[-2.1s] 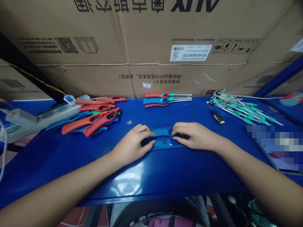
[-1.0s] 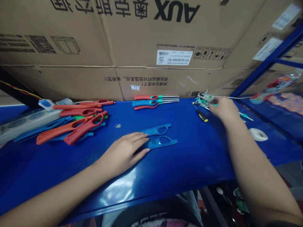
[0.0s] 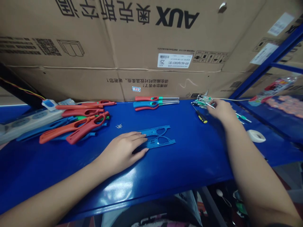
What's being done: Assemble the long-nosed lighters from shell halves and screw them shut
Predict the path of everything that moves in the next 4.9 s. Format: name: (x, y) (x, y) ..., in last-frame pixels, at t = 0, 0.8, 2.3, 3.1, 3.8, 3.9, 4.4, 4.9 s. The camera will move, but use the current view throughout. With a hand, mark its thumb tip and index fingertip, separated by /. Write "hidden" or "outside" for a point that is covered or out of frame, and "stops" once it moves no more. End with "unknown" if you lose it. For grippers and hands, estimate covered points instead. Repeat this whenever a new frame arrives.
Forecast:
blue lighter shell half: (154, 144) (154, 144) (146, 141) (141, 143) stops
metal nozzle tube with wires and green collar: hidden hidden (169, 132) (166, 139) stops
left hand: (147, 149)/(149, 142) (147, 149)/(149, 141) (143, 143)/(145, 140) (142, 138)/(145, 136) (141, 140)/(147, 138) stops
right hand: (207, 108)/(208, 106) (206, 104)/(205, 107) (164, 134)/(163, 131) (164, 143)/(162, 140) (165, 142)/(163, 140) (164, 142)/(164, 140) (165, 140)/(165, 140) (165, 139)/(164, 140)

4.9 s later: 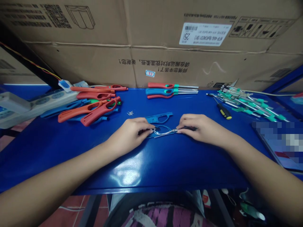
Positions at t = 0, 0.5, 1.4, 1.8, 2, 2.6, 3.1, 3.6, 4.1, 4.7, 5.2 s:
blue lighter shell half: (152, 134) (153, 134) (154, 136) (156, 139) (156, 139) (156, 139) (155, 139) (155, 138) (156, 137) (158, 137) (159, 138)
metal nozzle tube with wires and green collar: (178, 131) (178, 131) (179, 133) (179, 136) (178, 137) (176, 137) (176, 138) (176, 138) (176, 138) (176, 135) (178, 135)
left hand: (152, 131)/(158, 129) (152, 131)/(159, 129) (154, 133)/(160, 130) (156, 136)/(162, 134) (156, 136)/(162, 134) (156, 136)/(161, 134) (153, 135)/(161, 136) (153, 138)/(158, 135) (154, 140)/(158, 132) (156, 140)/(157, 134) (158, 142)/(158, 137)
right hand: (179, 131)/(177, 132) (179, 132)/(180, 136) (176, 134)/(180, 136) (176, 136)/(177, 135) (175, 141)/(171, 139) (175, 142)/(175, 141) (172, 142)/(174, 142) (172, 141)/(174, 142) (172, 141)/(175, 141) (171, 133)/(168, 134) (171, 134)/(168, 137)

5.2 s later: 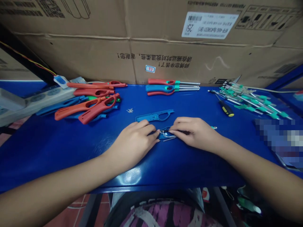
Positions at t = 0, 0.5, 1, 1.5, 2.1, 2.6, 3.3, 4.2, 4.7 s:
blue lighter shell half: (160, 136) (164, 135) (161, 135) (160, 135) (159, 135) (161, 138) (164, 142) stops
left hand: (159, 140)/(159, 134) (156, 141)/(162, 130) (155, 143)/(168, 137) (156, 143)/(167, 137) (155, 145)/(167, 139) (160, 143)/(163, 138) (163, 145)/(166, 142) (163, 147)/(168, 142) (164, 147)/(169, 143)
right hand: (172, 132)/(169, 134) (177, 138)/(176, 138) (178, 136)/(178, 138) (177, 136)/(178, 138) (178, 139)/(176, 140) (179, 140)/(166, 141) (172, 139)/(174, 140) (173, 140)/(173, 142) (173, 140)/(171, 143)

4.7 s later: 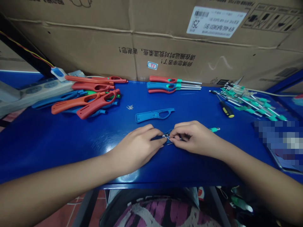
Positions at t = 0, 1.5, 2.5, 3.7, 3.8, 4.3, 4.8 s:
blue lighter shell half: (166, 141) (162, 136) (163, 136) (160, 136) (160, 136) (160, 137) (158, 137)
metal nozzle tube with wires and green collar: (183, 136) (193, 135) (193, 135) (193, 135) (193, 135) (193, 135) (177, 135)
green plastic trigger: hidden (240, 93) hidden (186, 114) (186, 114) (172, 133) (167, 133)
left hand: (163, 146)/(169, 141) (155, 143)/(169, 141) (158, 140)/(164, 136) (159, 142)/(164, 133) (160, 143)/(165, 131) (159, 140)/(165, 132) (159, 140)/(164, 132)
right hand: (173, 139)/(170, 142) (231, 95)/(226, 92) unknown

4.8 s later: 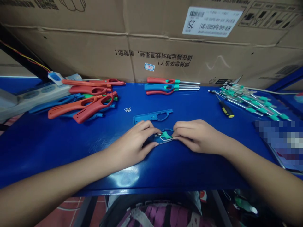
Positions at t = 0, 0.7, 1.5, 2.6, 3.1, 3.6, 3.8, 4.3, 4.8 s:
metal nozzle tube with wires and green collar: (175, 137) (178, 136) (181, 135) (180, 134) (175, 135) (175, 135) (175, 135) (194, 133) (194, 133)
left hand: (158, 143)/(162, 134) (157, 143)/(169, 133) (152, 144)/(168, 134) (150, 145)/(167, 137) (152, 145)/(167, 135) (152, 145)/(166, 135) (153, 144)/(167, 135) (154, 139)/(169, 132) (154, 138)/(170, 127)
right hand: (176, 137)/(175, 140) (179, 139)/(174, 140) (173, 141)/(172, 140) (177, 136)/(176, 137) (178, 136)/(174, 138) (179, 138)/(176, 140) (178, 139)/(175, 140) (185, 125)/(178, 121) (228, 97)/(229, 92)

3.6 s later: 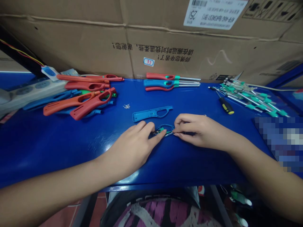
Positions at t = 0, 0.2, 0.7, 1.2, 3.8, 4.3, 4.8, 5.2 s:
metal nozzle tube with wires and green collar: (175, 132) (175, 132) (196, 131) stops
left hand: (151, 142)/(166, 132) (153, 141)/(167, 131) (154, 136)/(168, 128) (154, 134)/(170, 124) (155, 135)/(166, 123) stops
right hand: (179, 135)/(176, 137) (178, 135)/(175, 137) (185, 121)/(179, 118) (228, 93)/(229, 88) unknown

